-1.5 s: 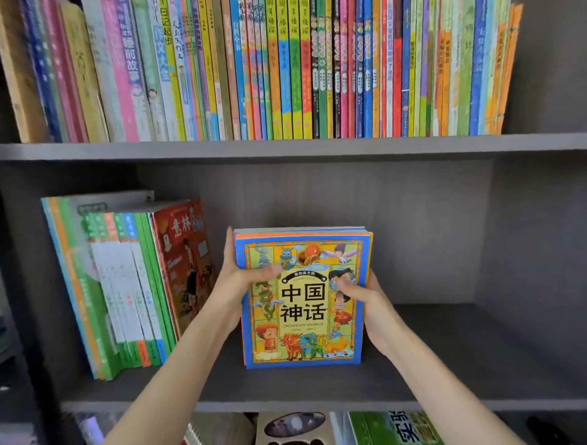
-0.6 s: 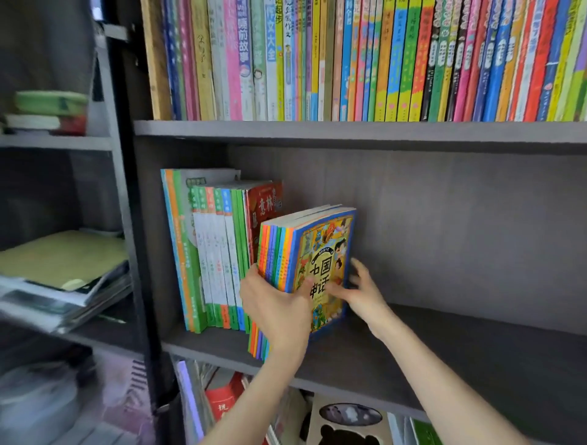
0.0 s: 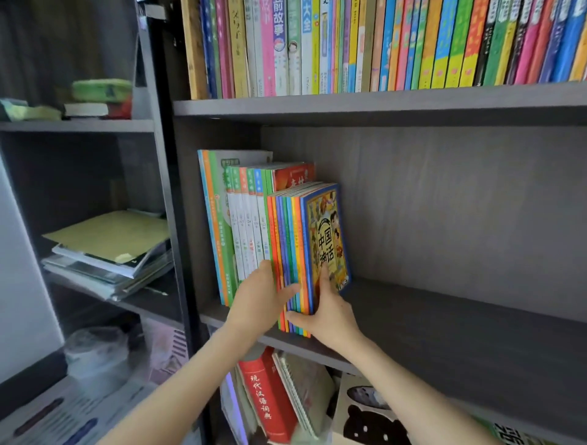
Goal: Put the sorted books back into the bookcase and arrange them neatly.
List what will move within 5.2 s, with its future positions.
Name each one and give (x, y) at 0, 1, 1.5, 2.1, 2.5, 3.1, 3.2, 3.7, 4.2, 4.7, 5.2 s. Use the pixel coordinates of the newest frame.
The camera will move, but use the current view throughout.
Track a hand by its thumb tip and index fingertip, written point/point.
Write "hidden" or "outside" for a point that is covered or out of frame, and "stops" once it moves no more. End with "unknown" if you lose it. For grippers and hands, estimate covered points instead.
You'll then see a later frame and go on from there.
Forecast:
stack of thin Chinese mythology books with blue and yellow cover: (310, 255) (311, 247) (383, 187) stops
left hand: (299, 283)/(278, 279) (300, 275)/(276, 295) (333, 311)/(336, 345) outside outside unknown
right hand: (282, 311)/(323, 257) (303, 315)/(337, 261) (421, 387)/(404, 344) (411, 391)/(391, 351) outside unknown

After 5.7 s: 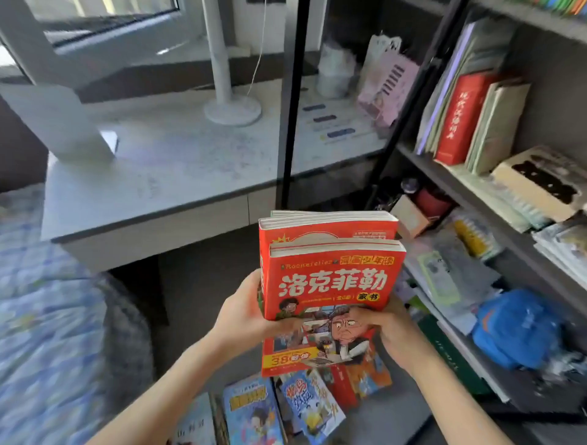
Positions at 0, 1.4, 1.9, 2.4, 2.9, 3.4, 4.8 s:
stack of thick red and green books with red Rockefeller cover: (328, 292) outside outside outside outside outside outside
left hand: (301, 324)/(281, 273) outside outside outside outside outside outside
right hand: (341, 318)/(347, 287) outside outside outside outside outside outside

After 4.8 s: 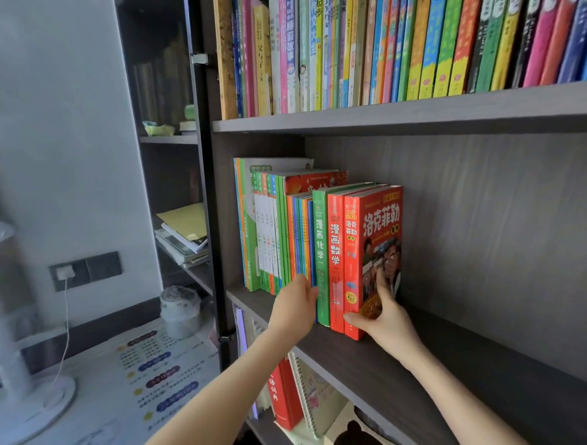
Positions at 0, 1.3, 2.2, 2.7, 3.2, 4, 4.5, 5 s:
stack of thick red and green books with red Rockefeller cover: (356, 259) hidden hidden hidden hidden (332, 257) stops
stack of blue comic science books: hidden hidden outside outside outside hidden outside (437, 280)
right hand: (340, 313)/(374, 266) outside outside outside outside unknown

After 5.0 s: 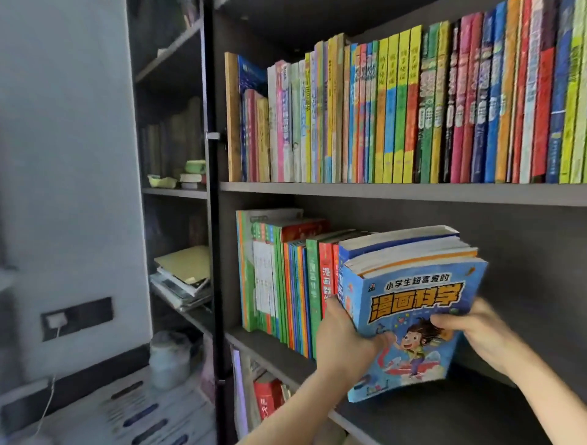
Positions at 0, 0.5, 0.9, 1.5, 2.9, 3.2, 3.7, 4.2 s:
stack of thin Chinese mythology books with blue and yellow cover: (296, 294) (296, 294) (296, 294) (296, 294) (289, 301) (284, 304) (260, 294) (194, 276)
stack of blue comic science books: (408, 312) (388, 321) (386, 317) (380, 306) (380, 305) (380, 305) (376, 300) (355, 293)
left hand: (394, 334)/(354, 304) (387, 346)/(337, 324) (375, 362)/(350, 354) (298, 295)/(280, 293) (309, 313)/(281, 304) (295, 310)/(270, 304) (261, 289)/(238, 280) (185, 269)/(152, 255)
right hand: (434, 336)/(423, 301) (404, 326)/(433, 292) (343, 386)/(409, 329) (346, 361)/(399, 321) (349, 360)/(395, 322) (342, 357)/(395, 311) (338, 350)/(385, 309) (317, 337)/(365, 300)

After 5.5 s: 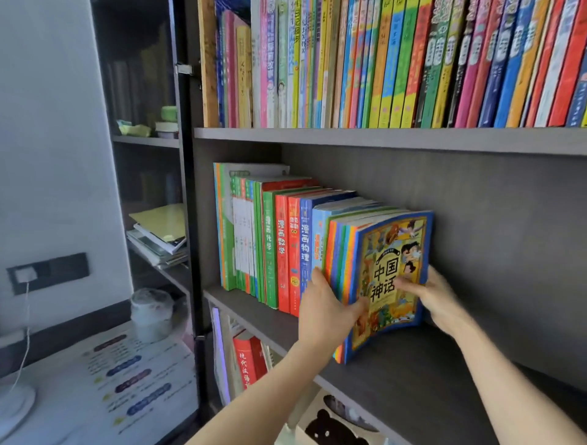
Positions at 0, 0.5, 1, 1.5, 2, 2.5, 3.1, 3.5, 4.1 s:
stack of thin Chinese mythology books with blue and yellow cover: (378, 280) (364, 279) (370, 267) (359, 256) stops
left hand: (367, 294)/(332, 283) (359, 299)/(309, 276) (365, 296)/(311, 268) outside unknown
right hand: (388, 281)/(395, 261) (338, 350)/(369, 295) (328, 334)/(372, 286) outside/(246, 407) outside outside outside outside outside

